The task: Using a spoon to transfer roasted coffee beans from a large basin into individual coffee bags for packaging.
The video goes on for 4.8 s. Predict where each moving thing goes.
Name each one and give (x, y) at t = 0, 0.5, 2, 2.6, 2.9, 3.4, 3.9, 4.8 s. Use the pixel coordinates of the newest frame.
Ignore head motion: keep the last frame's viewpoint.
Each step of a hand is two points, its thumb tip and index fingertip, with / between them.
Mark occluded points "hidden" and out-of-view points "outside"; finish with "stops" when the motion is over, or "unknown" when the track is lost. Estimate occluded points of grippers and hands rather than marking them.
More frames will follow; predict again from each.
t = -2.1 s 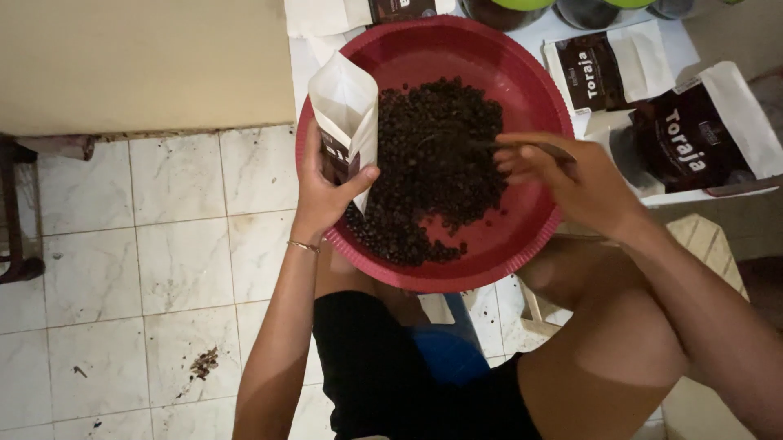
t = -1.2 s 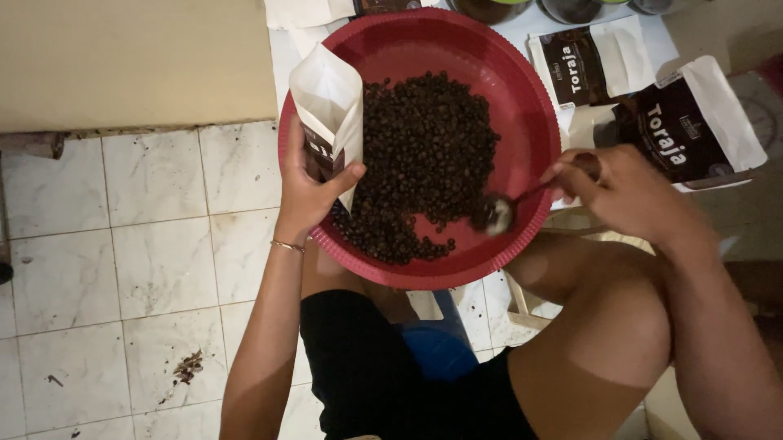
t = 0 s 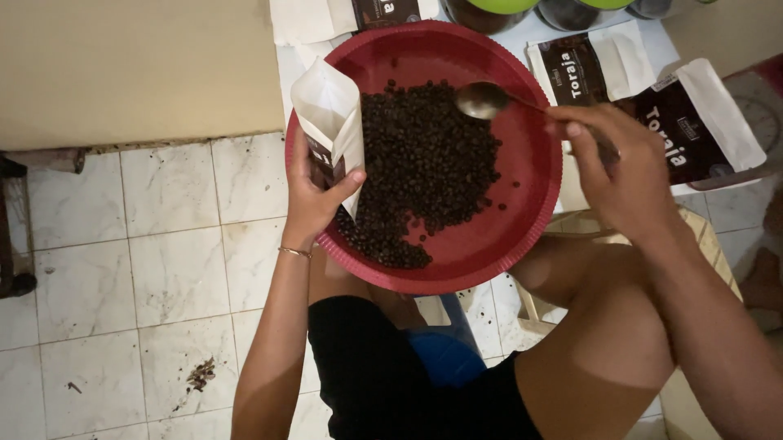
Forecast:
long metal spoon: (529, 108) (553, 155) (509, 105) (557, 154) (573, 139) (509, 126) (480, 129) (473, 118)
right hand: (571, 127)/(550, 113) (571, 164)/(564, 161) (550, 149)/(526, 123) (594, 156)/(576, 154) (618, 141)/(600, 141) (555, 83)/(539, 120) (509, 88)/(505, 119) (509, 89)/(494, 107)

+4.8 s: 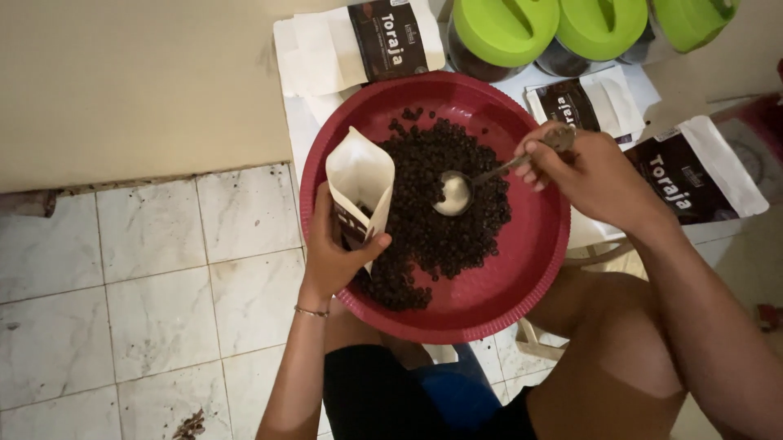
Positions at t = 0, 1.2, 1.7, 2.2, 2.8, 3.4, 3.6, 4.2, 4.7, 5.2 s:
open white and brown coffee pouch: (361, 196) (362, 193) (349, 181) (352, 191) (353, 194) (355, 199) (357, 199) (360, 196) (360, 193) (385, 198)
long metal spoon: (495, 172) (494, 161) (486, 194) (481, 194) (481, 193) (475, 189) (474, 189) (474, 193) (474, 187) (555, 139)
left hand: (389, 234)/(352, 175) (388, 230)/(347, 173) (374, 204)/(330, 150) (374, 210)/(332, 161) (375, 214)/(333, 162) (374, 219)/(325, 162) (376, 219)/(329, 162) (390, 217)/(339, 159) (390, 220)/(343, 161) (404, 236)/(356, 178)
right hand: (532, 147)/(515, 162) (527, 129)/(507, 144) (520, 154)/(504, 167) (511, 158)/(490, 169) (497, 164)/(489, 179) (488, 164)/(482, 168) (488, 161)/(482, 174) (507, 157)/(487, 173) (507, 148)/(489, 166) (615, 95)/(578, 123)

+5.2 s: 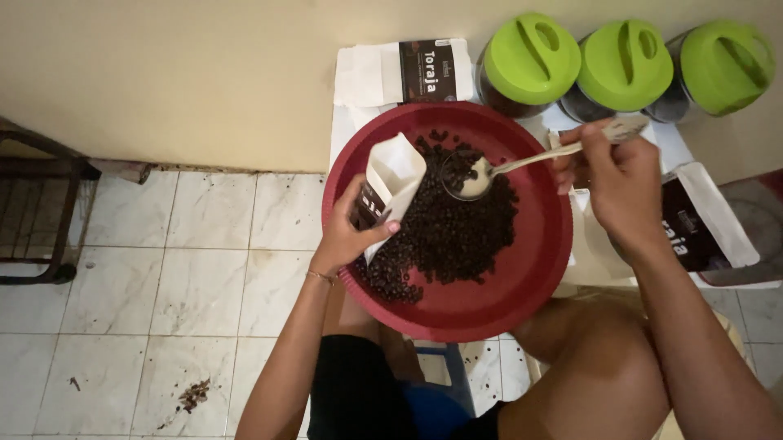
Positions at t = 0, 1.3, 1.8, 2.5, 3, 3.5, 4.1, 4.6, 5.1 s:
open white and brown coffee pouch: (389, 193) (371, 188) (372, 188) (377, 190) (376, 188) (373, 190) (380, 192) (376, 191) (390, 196)
long metal spoon: (536, 158) (527, 135) (508, 148) (465, 123) (464, 140) (488, 127) (494, 143) (526, 134) (515, 136)
right hand: (588, 124)/(558, 147) (552, 137)/(538, 124) (526, 144)/(518, 141) (491, 128)/(482, 122) (499, 136)/(483, 136) (511, 130)/(495, 124) (533, 138)/(516, 139) (572, 134)/(548, 130) (567, 137)/(542, 138)

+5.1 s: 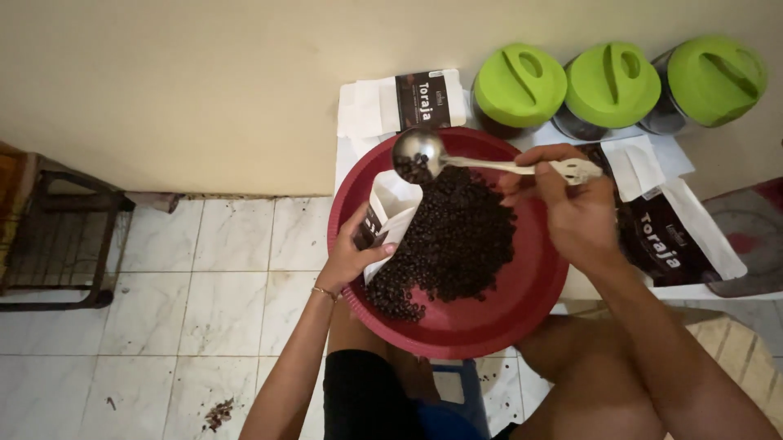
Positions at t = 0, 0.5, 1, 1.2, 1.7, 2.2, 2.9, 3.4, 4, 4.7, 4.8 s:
open white and brown coffee pouch: (388, 220) (377, 218) (384, 219) (388, 224) (351, 210) (323, 210) (320, 209) (322, 208) (326, 207) (353, 207) (360, 210)
long metal spoon: (489, 165) (510, 145) (506, 156) (479, 161) (507, 201) (470, 293) (414, 287) (415, 292) (428, 278) (486, 216) (489, 208)
left hand: (394, 251)/(382, 203) (390, 246)/(377, 198) (392, 249)/(376, 200) (393, 248)/(377, 201) (368, 232)/(360, 197) (338, 227)/(344, 187) (339, 226)/(336, 184) (338, 224)/(340, 185) (341, 221)/(338, 185) (372, 230)/(348, 188) (378, 235)/(351, 188)
right hand: (536, 164)/(514, 165) (558, 154)/(533, 151) (559, 159)/(538, 159) (535, 176)/(516, 164) (544, 177)/(533, 202) (476, 251)/(484, 275) (441, 257)/(439, 269) (452, 265)/(444, 277) (457, 260)/(450, 271) (523, 204)/(512, 219) (528, 197)/(515, 211)

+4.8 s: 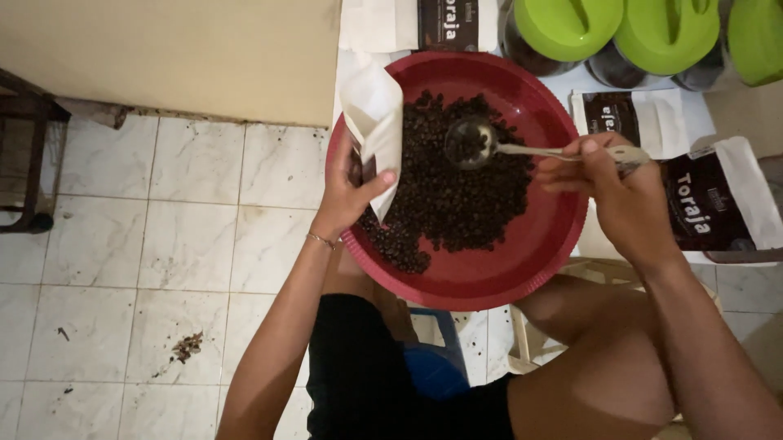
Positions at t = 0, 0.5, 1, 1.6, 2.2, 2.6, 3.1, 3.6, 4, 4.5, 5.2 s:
open white and brown coffee pouch: (373, 139) (388, 143) (383, 143) (382, 144) (385, 142) (385, 141) (390, 144) (385, 143) (385, 143) (394, 142) (397, 144)
long metal spoon: (535, 150) (559, 113) (545, 119) (497, 142) (499, 139) (525, 125) (576, 104) (506, 129) (509, 126) (568, 94) (571, 109)
left hand: (394, 172)/(364, 111) (401, 179)/(380, 119) (400, 178)/(378, 115) (399, 182)/(372, 113) (401, 186)/(380, 116) (401, 180)/(381, 117) (403, 178)/(390, 124) (405, 186)/(382, 117) (406, 188)/(386, 120) (403, 183)/(387, 125) (407, 184)/(394, 128)
right hand: (587, 141)/(565, 157) (618, 112)/(594, 122) (587, 118)/(568, 128) (529, 129)/(513, 139) (539, 128)/(521, 138) (573, 112)/(550, 125) (648, 95)/(612, 112) (543, 124)/(525, 130) (551, 115)/(531, 126) (633, 90)/(604, 102) (640, 113)/(609, 121)

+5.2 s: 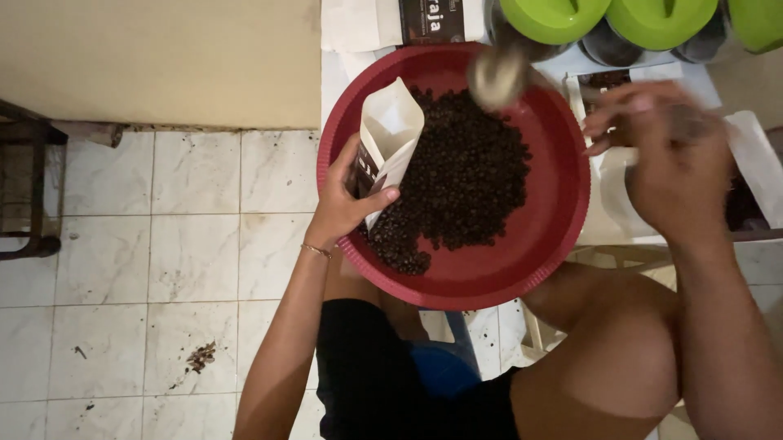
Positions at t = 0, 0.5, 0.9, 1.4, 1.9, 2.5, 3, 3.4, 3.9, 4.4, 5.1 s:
open white and brown coffee pouch: (387, 147) (386, 145) (387, 146) (388, 146) (388, 148) (389, 146) (395, 150) (393, 159) (392, 155) (394, 175) (376, 148)
long metal spoon: (563, 98) (542, 131) (506, 142) (526, 137) (567, 111) (544, 119) (558, 96) (504, 98) (561, 83) (565, 201) (466, 207)
left hand: (399, 187)/(382, 130) (399, 186)/(382, 127) (399, 189)/(381, 129) (399, 185)/(381, 127) (399, 187)/(381, 129) (398, 187)/(377, 129) (403, 192)/(382, 130) (403, 192)/(385, 130) (401, 197)/(381, 133) (398, 205)/(379, 138) (399, 198)/(366, 127)
right hand: (636, 98)/(604, 108) (581, 121)/(560, 133) (537, 131)/(522, 139) (567, 109)/(543, 132) (640, 78)/(606, 113) (603, 81)/(578, 115) (639, 75)/(608, 100) (566, 105)/(542, 108) (639, 107)/(604, 112) (598, 157)/(597, 206) (501, 172)/(483, 193)

